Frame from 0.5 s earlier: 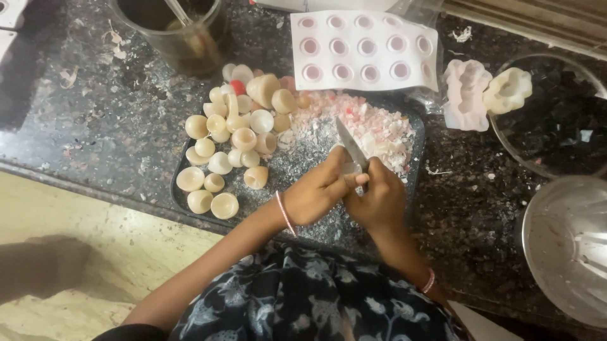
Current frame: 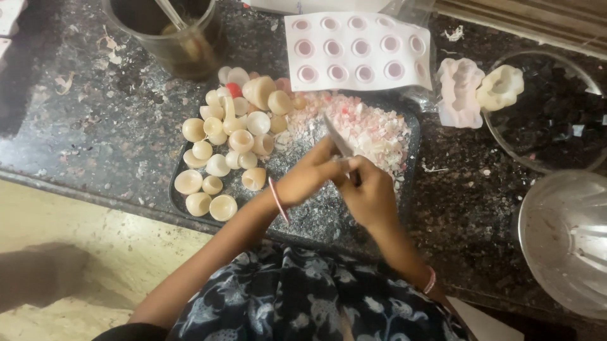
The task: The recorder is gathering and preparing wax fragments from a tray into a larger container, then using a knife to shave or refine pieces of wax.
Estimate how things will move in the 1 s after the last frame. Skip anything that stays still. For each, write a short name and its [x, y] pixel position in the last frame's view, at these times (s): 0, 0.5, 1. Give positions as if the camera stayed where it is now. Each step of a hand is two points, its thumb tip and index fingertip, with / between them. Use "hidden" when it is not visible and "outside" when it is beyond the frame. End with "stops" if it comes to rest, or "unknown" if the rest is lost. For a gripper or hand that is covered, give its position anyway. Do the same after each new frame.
small knife with dark handle: [346, 152] [337, 159] [329, 152]
left hand: [348, 152]/[350, 146] [301, 104]/[322, 143] [293, 107]/[309, 120]
right hand: [333, 170]/[344, 173] [329, 163]/[333, 157] [331, 152]/[331, 167]

